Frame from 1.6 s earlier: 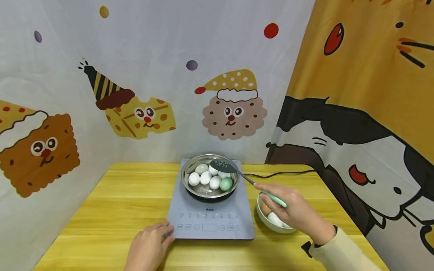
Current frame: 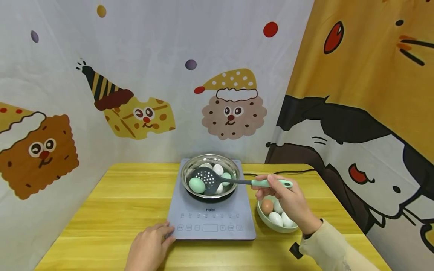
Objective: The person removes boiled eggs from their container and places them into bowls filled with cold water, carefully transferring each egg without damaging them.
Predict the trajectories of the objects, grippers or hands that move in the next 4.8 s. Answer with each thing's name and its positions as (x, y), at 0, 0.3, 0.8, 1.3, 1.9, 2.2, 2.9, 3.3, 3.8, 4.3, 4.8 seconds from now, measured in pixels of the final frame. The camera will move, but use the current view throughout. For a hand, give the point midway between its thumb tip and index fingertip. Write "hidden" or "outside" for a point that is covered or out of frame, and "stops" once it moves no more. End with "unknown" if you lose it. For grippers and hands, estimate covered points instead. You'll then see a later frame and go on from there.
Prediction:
gray slotted spoon with mint handle: (243, 181) (241, 180) (245, 181) (251, 176) (271, 176) (290, 185) (330, 208) (326, 204) (321, 202) (307, 210) (255, 187)
mint green egg: (197, 185) (196, 185) (202, 174) (212, 171) (229, 167) (243, 173) (277, 190) (275, 197) stops
right hand: (263, 179) (263, 174) (268, 173) (275, 171) (298, 172) (318, 181) (359, 210) (353, 210) (338, 215) (318, 236) (274, 204)

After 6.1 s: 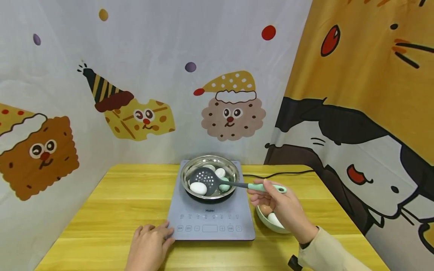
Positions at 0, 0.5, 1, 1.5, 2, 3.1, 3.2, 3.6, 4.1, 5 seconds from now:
gray slotted spoon with mint handle: (238, 184) (241, 182) (267, 179) (299, 191) (334, 208) (314, 212) (312, 212) (306, 213) (273, 200) (220, 180)
white egg: (198, 188) (198, 180) (225, 175) (253, 181) (283, 192) (288, 202) stops
right hand: (259, 183) (264, 176) (292, 173) (327, 186) (367, 209) (325, 225) unknown

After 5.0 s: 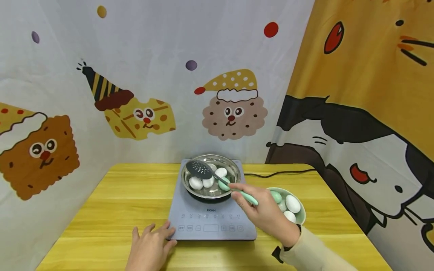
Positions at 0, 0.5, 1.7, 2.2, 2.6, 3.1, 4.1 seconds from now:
gray slotted spoon with mint handle: (221, 180) (219, 188) (242, 187) (258, 177) (264, 179) (281, 186) (333, 210)
white egg: (196, 183) (199, 188) (199, 185) (219, 173) (224, 171) (237, 175) (278, 190)
right hand: (232, 191) (229, 200) (265, 180) (281, 175) (289, 176) (307, 185) (364, 213)

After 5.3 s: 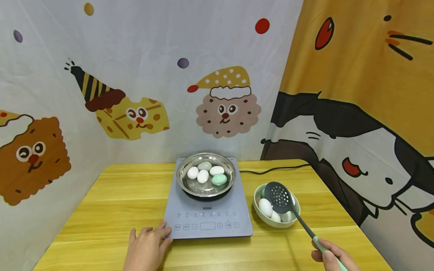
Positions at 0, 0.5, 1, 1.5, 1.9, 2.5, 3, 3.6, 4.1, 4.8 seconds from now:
gray slotted spoon with mint handle: (306, 227) (285, 211) (263, 193) (240, 175) (226, 178) (232, 187) (231, 190) (235, 184) (248, 182) (281, 186)
white egg: (203, 176) (203, 176) (203, 176) (203, 176) (203, 178) (204, 188) (201, 190) (196, 187) (207, 181) (235, 179)

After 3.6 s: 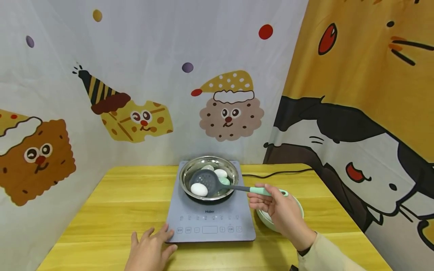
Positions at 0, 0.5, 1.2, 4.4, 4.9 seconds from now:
gray slotted spoon with mint handle: (238, 187) (251, 185) (284, 190) hidden (295, 229)
white egg: (199, 190) (210, 184) (237, 183) (279, 207) (279, 207)
right hand: (259, 185) (275, 180) (311, 186) unknown

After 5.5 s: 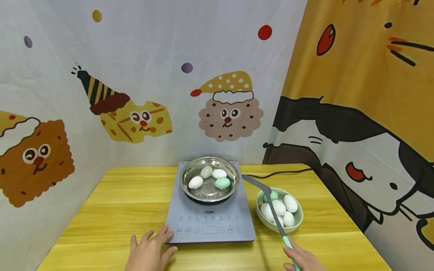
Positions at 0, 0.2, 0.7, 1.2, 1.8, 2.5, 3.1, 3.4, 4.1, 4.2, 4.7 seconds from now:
gray slotted spoon with mint handle: (271, 221) (264, 219) (239, 212) (226, 199) (222, 202) (240, 198) (252, 194) (261, 194) (304, 205) (313, 207) (331, 212)
white egg: (195, 182) (195, 182) (195, 182) (196, 182) (198, 192) (204, 192) (214, 186) (221, 184) (256, 188) (267, 194) (289, 194)

